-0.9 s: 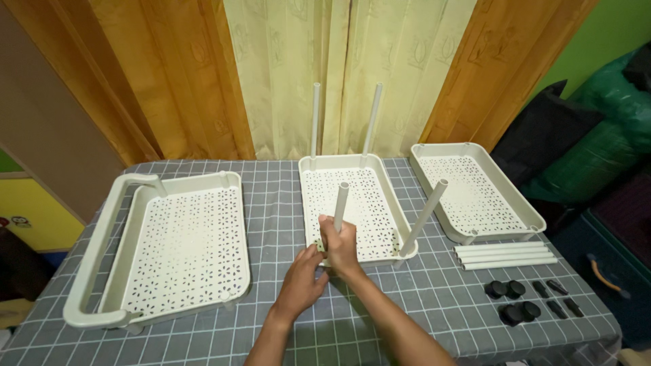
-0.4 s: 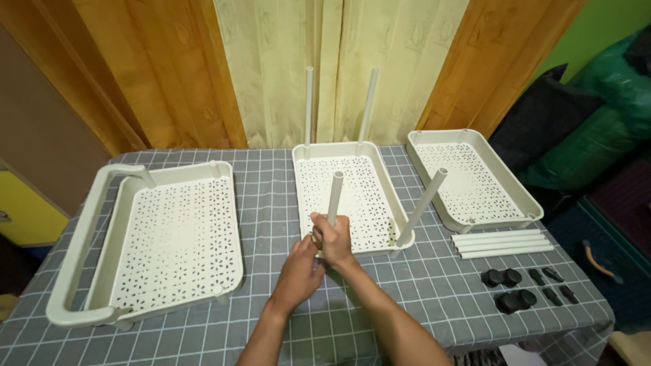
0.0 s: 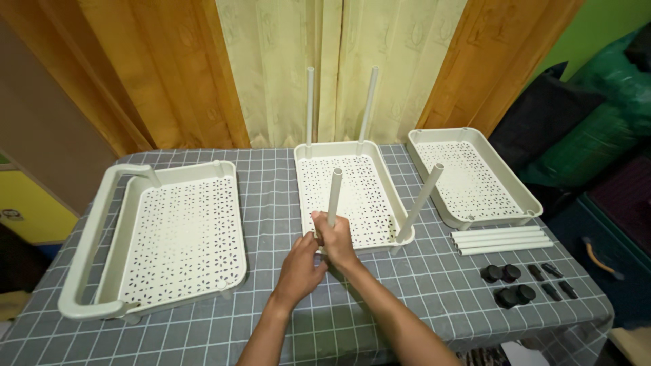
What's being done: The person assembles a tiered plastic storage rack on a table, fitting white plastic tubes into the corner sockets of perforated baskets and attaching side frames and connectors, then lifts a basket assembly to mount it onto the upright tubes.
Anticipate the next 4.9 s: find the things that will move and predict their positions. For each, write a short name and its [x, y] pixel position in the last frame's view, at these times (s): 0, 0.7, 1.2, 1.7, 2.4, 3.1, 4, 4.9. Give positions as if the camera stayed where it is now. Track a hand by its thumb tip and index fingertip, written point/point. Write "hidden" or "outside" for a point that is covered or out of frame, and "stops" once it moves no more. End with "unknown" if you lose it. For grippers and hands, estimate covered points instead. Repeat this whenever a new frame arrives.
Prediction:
white perforated basket with handle: [173, 238] [173, 238] [173, 234] [163, 220] [173, 78] [383, 45] [384, 66] [381, 71]
left hand: [325, 261]/[325, 241] [115, 274]/[77, 259] [110, 286]/[95, 293] [76, 243]/[74, 245] [56, 146]/outside [315, 55]/[300, 39] [319, 57]/[312, 49] [318, 67]/[309, 54]
right hand: [315, 216]/[322, 230] [241, 257]/[249, 234] [239, 256]/[241, 249] [244, 213]/[251, 221] [319, 91]/[318, 111] [476, 46]/[476, 64] [471, 47]/[467, 64] [463, 56]/[461, 73]

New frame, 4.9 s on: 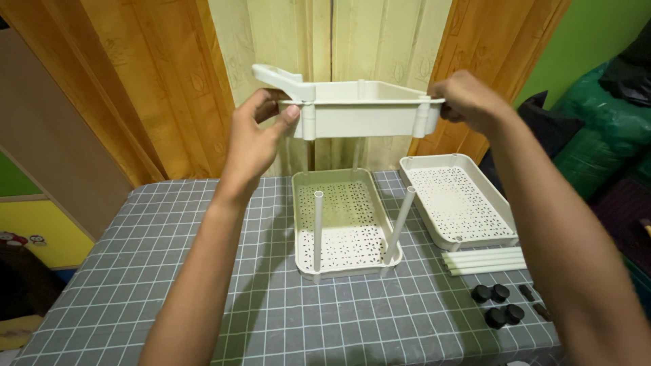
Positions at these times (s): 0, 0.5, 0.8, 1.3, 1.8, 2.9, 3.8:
left hand: [298, 108]/[292, 97] [298, 103]/[293, 95] [298, 104]/[293, 96] [299, 107]/[295, 96] [296, 110]/[290, 101] [282, 101]/[278, 94] [284, 97]/[281, 91]
right hand: [434, 93]/[434, 107] [440, 85]/[438, 99] [442, 85]/[440, 99] [437, 91]/[436, 102] [436, 88]/[423, 88] [439, 58]/[428, 99] [446, 59]/[431, 103]

